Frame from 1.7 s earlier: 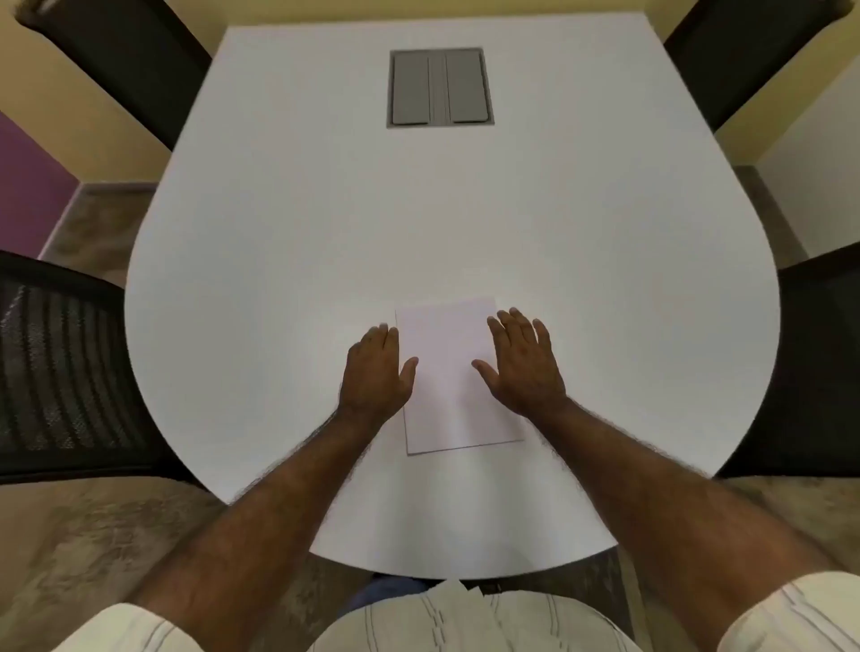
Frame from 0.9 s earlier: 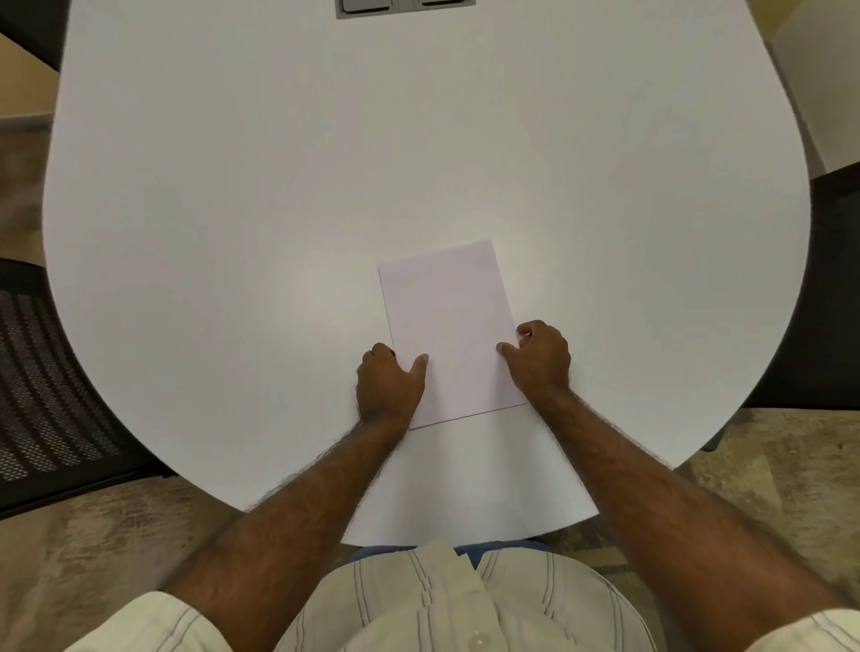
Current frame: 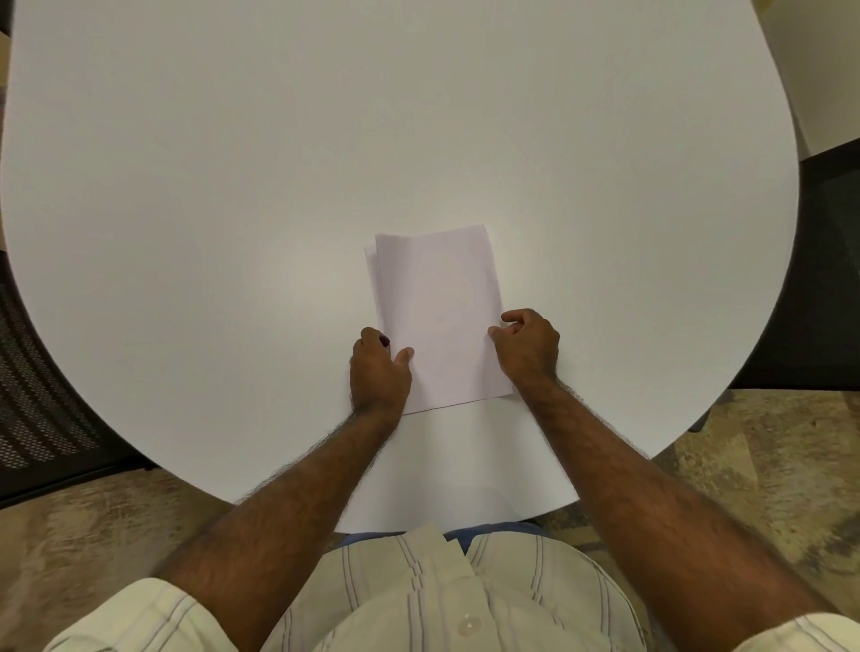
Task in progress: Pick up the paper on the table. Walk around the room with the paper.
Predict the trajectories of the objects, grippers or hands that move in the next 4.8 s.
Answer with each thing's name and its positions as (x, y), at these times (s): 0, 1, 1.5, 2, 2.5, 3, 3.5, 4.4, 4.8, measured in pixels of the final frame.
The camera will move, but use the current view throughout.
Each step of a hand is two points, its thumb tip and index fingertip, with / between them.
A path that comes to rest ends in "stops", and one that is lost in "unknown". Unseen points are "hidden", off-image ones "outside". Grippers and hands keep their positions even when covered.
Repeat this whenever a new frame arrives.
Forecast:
white paper sheet: (442, 319) (411, 347) (324, 499) outside outside outside outside outside outside
left hand: (408, 350)/(387, 348) (339, 395)/(333, 391) (247, 589)/(241, 585) outside outside outside outside outside outside
right hand: (496, 329)/(505, 321) (487, 353)/(484, 345) (404, 459)/(399, 456) (193, 635)/(194, 638) outside outside outside outside outside

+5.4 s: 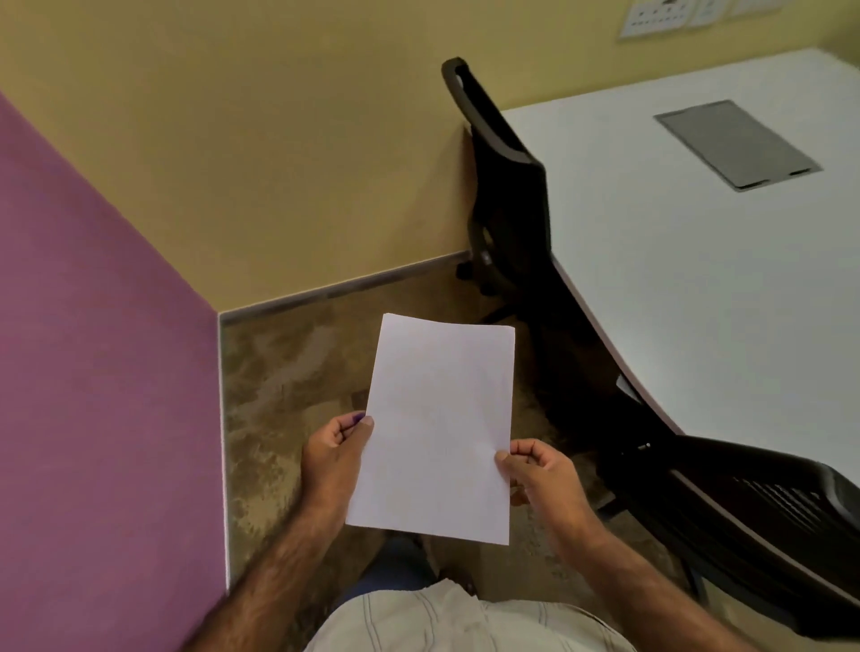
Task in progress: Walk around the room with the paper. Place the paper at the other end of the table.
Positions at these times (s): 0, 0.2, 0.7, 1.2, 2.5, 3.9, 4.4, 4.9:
white paper sheet: (438, 426) (453, 378) (537, 318) (616, 257) (664, 153) (644, 169) stops
left hand: (367, 413)/(369, 414) (391, 351)/(391, 352) (488, 270)/(489, 272) (577, 202)/(577, 204) (642, 106)/(641, 106) (626, 136)/(620, 142) (650, 129)/(645, 135) (668, 126)/(659, 138)
right hand: (502, 447)/(499, 449) (511, 405)/(508, 407) (578, 360)/(577, 359) (655, 293)/(653, 296) (688, 175)/(686, 179) (672, 181)/(664, 192) (676, 194)/(677, 206) (663, 220)/(666, 232)

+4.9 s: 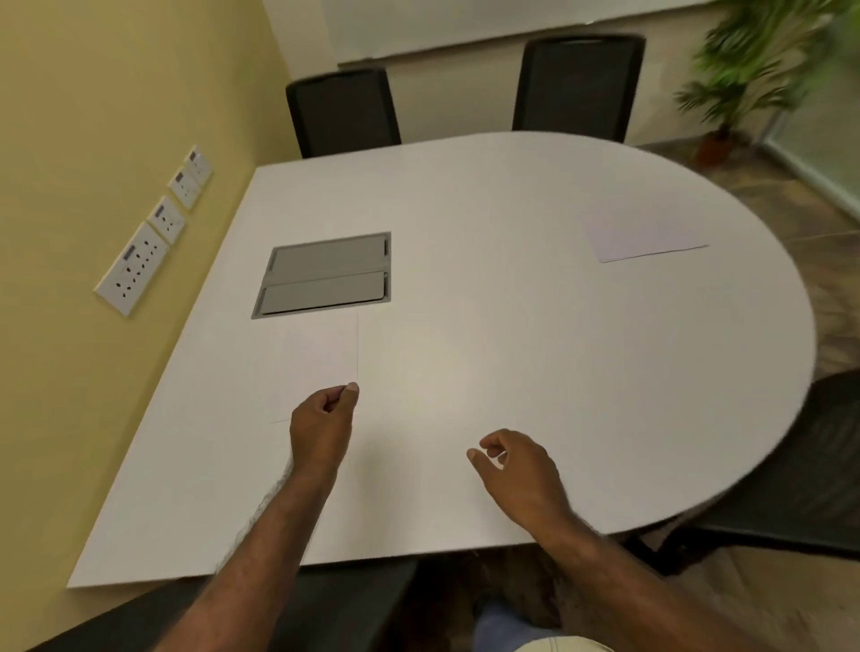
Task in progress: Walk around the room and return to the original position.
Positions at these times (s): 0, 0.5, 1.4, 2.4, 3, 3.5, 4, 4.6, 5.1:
left hand: (350, 387)/(352, 395) (548, 488)/(549, 502) outside outside outside outside outside outside outside
right hand: (472, 450)/(481, 446) (697, 611)/(705, 603) outside outside outside outside outside outside outside

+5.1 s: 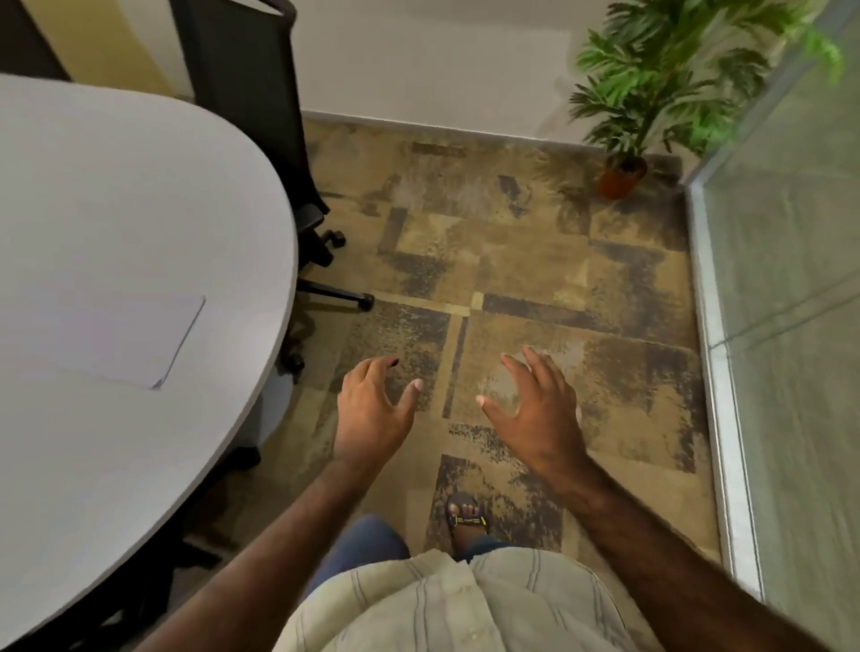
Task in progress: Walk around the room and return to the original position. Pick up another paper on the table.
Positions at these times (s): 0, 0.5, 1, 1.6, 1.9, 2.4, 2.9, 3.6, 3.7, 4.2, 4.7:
white paper sheet: (121, 339) (121, 339) (121, 339) (121, 339) (121, 339) (118, 329) (116, 329) (109, 326) (100, 327) (20, 364) outside
left hand: (414, 378)/(390, 356) (309, 325)/(287, 314) (179, 309)/(159, 306) (104, 326)/(75, 330) (94, 336)/(68, 346) (105, 341)/(80, 370) (104, 344)/(73, 371) (82, 352)/(67, 378) (63, 359)/(64, 381) outside outside
right hand: (480, 392)/(504, 350) (368, 320)/(388, 279) (253, 292)/(262, 254) (147, 279)/(142, 256) (127, 285)/(128, 268) (121, 295)/(138, 281) (123, 288)/(125, 281) (109, 281)/(116, 280) (100, 279)/(108, 279) (23, 314)/(35, 314) outside

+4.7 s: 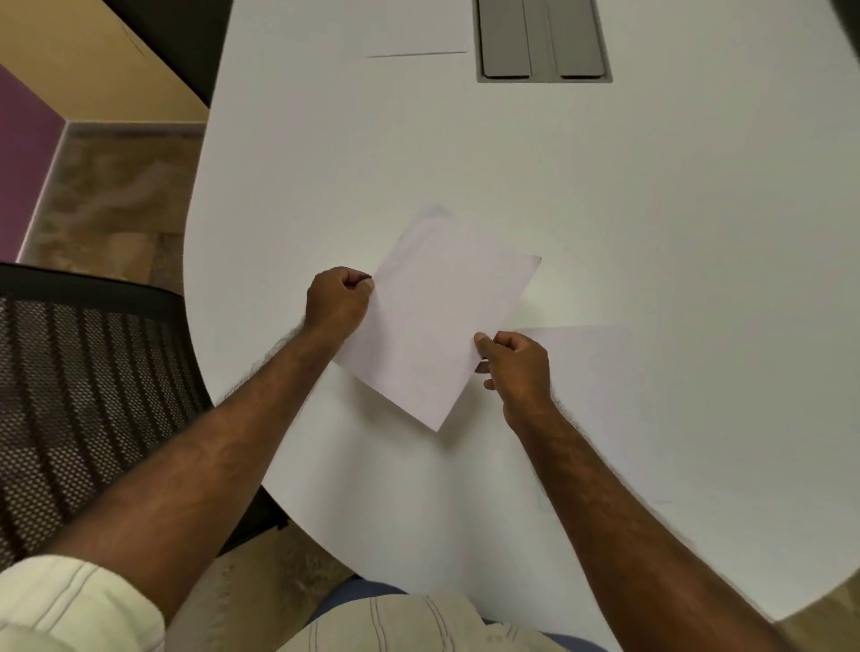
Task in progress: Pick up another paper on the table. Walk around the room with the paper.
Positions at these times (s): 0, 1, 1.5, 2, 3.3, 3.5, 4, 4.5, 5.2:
white paper sheet: (431, 315) (407, 301) (402, 298) (402, 298) (402, 298) (402, 298) (402, 298) (402, 298) hidden
white paper sheet: (591, 403) (591, 403) (591, 403) (591, 403) (643, 426) (644, 432) (662, 455) (810, 546) outside
left hand: (365, 280)/(368, 283) (356, 260)/(354, 261) (436, 305)/(427, 301) (531, 393)/(516, 387) (564, 426)/(532, 412) (563, 427)/(532, 412) (555, 411)/(527, 401) (665, 449)/(651, 441) outside
right hand: (481, 337)/(482, 352) (447, 326)/(446, 341) (548, 371)/(553, 370) (637, 421)/(646, 413) (659, 425)/(660, 421) (663, 428)/(663, 426) (688, 453)/(689, 452) (829, 561)/(831, 561) outside

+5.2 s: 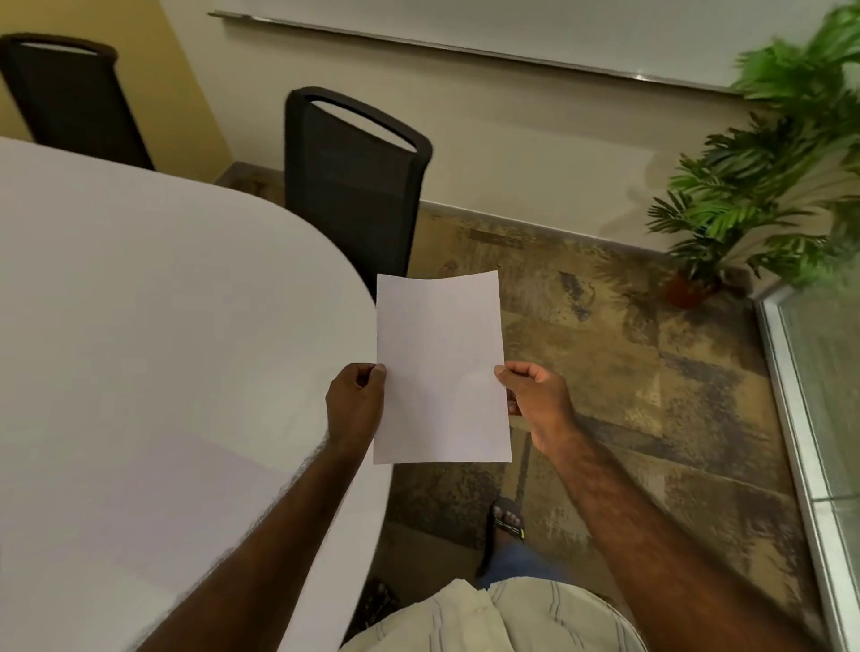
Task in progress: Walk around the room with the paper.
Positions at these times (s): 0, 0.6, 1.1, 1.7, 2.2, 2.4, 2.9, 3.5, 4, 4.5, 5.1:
white paper sheet: (441, 370) (587, 319) (590, 253) (561, 173) (538, 125) (524, 112) (462, 96) (394, 67) (337, 55) (282, 70) (234, 92)
left hand: (376, 365)/(379, 372) (533, 303)/(533, 312) (546, 231)/(546, 239) (522, 161)/(524, 167) (505, 127)/(508, 136) (495, 118)/(501, 124) (433, 98)/(438, 103) (368, 71)/(373, 75) (318, 61)/(323, 68) (269, 81)/(274, 85) (231, 103)/(235, 106)
right hand: (497, 372)/(498, 372) (642, 322)/(643, 322) (638, 253)/(638, 254) (598, 165)/(598, 169) (567, 111)/(567, 113) (550, 101)/(550, 102) (478, 83)/(480, 81) (408, 54)/(408, 51) (347, 39)/(346, 39) (283, 48)/(282, 50) (226, 72)/(225, 74)

